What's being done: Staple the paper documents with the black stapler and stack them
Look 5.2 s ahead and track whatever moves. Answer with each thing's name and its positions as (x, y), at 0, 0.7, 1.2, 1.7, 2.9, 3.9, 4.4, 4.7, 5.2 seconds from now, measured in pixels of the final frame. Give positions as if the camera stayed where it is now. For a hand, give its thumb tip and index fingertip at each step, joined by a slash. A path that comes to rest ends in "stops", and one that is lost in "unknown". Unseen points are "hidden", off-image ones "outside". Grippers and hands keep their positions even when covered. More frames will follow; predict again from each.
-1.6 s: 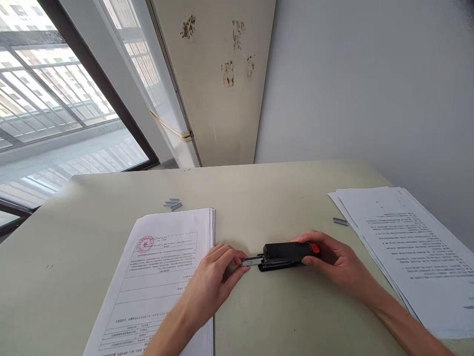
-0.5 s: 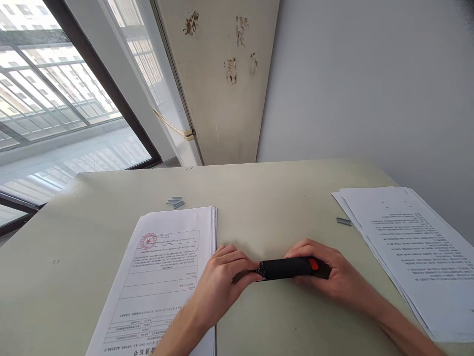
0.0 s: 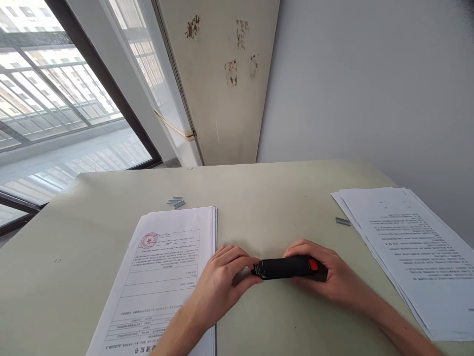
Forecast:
black stapler with red button: (291, 268) (286, 257) (288, 244) (289, 244) (284, 237) stops
left hand: (261, 278)/(261, 266) (209, 267)/(202, 284) (207, 264)/(195, 286) (208, 262)/(194, 282) (208, 263)/(196, 285) (209, 262)/(197, 286) (263, 244)/(257, 239) (263, 243)/(255, 245) (242, 245)/(237, 243)
right hand: (291, 276)/(286, 264) (288, 263)/(286, 253) (315, 232)/(303, 234) (292, 254)/(294, 238) (304, 238)/(296, 228) (306, 230)/(298, 227) (308, 231)/(297, 227) (294, 246)/(292, 231) (295, 245)/(292, 235)

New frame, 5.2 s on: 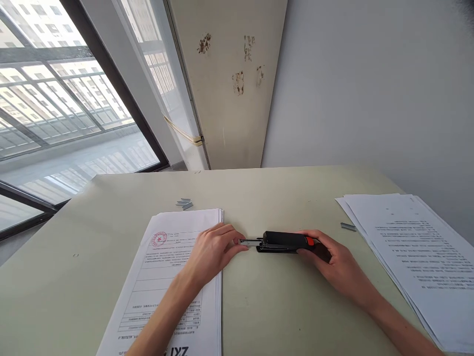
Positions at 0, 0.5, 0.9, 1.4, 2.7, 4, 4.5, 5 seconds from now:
strip of silver staples: (187, 207) (187, 207) (187, 207) (196, 202) (214, 228) (235, 242) (252, 242) (252, 242)
left hand: (248, 245)/(243, 244) (183, 212)/(182, 211) (188, 207)/(181, 212) (193, 201)/(192, 207) (215, 230)/(210, 230) (236, 242)/(236, 243) (252, 244)/(251, 242) (251, 245)/(250, 242)

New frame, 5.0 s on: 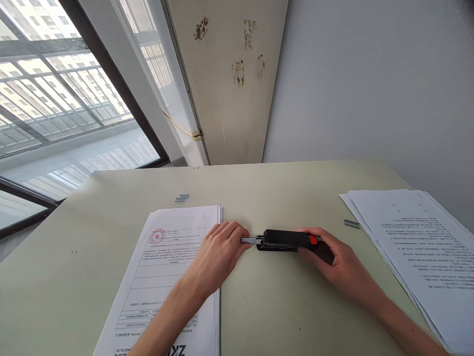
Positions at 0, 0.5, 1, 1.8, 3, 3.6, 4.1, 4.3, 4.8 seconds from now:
strip of silver staples: (250, 240) (250, 241) (249, 240) (243, 223) (234, 226) (253, 239) stops
left hand: (249, 243)/(249, 240) (250, 244)/(250, 242) (250, 240)/(250, 243) (240, 221)/(240, 218) (238, 227)/(245, 217) (253, 244)/(264, 232) (254, 245)/(264, 234) (252, 244)/(258, 236) (250, 243)/(251, 246)

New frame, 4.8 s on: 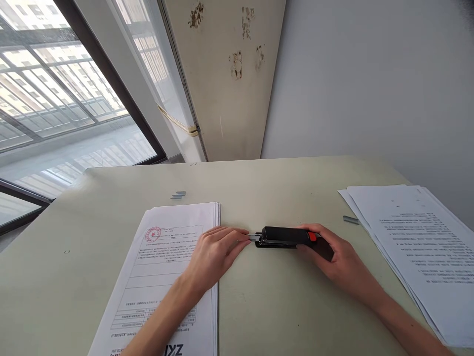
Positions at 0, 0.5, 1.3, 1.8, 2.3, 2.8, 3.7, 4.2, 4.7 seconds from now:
black stapler with red button: (290, 238) (289, 238) (290, 238) (290, 239) (288, 239) (279, 241) (266, 243) stops
strip of silver staples: (251, 237) (252, 238) (253, 237) (252, 236) (243, 236) (238, 260) (251, 240) stops
left hand: (248, 241)/(249, 244) (249, 242)/(251, 237) (252, 238)/(256, 236) (248, 233)/(253, 236) (243, 227)/(245, 227) (246, 251)/(244, 247) (232, 246)/(236, 249) stops
right hand: (299, 243)/(296, 233) (299, 243)/(296, 233) (300, 243)/(296, 233) (300, 243)/(297, 233) (298, 250)/(296, 230) (250, 255)/(243, 254) (267, 237)/(265, 246) (264, 237)/(262, 246) (258, 239)/(257, 244)

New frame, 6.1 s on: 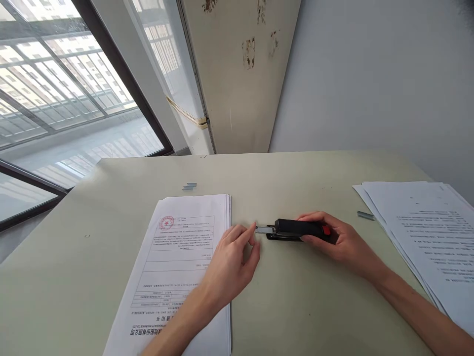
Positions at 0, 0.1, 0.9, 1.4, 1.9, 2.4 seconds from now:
left hand: (257, 243)/(264, 229) (261, 243)/(267, 232) (270, 245)/(276, 236) (280, 248)/(284, 249) (276, 242)/(283, 230) (205, 261)/(207, 253)

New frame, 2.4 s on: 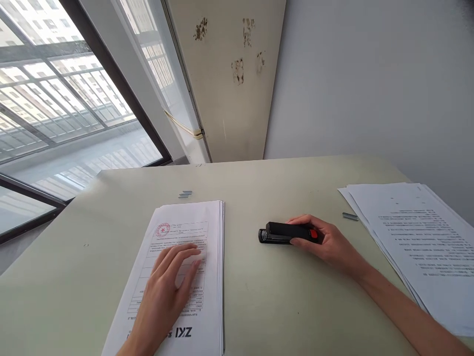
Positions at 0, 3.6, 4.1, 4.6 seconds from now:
black stapler with red button: (291, 233) (305, 228) (306, 229) (297, 230)
paper document with red stamp: (173, 269) hidden hidden (250, 300)
right hand: (290, 238)/(290, 230) (301, 232)/(297, 221) (301, 233)/(296, 223) (283, 202)/(277, 196)

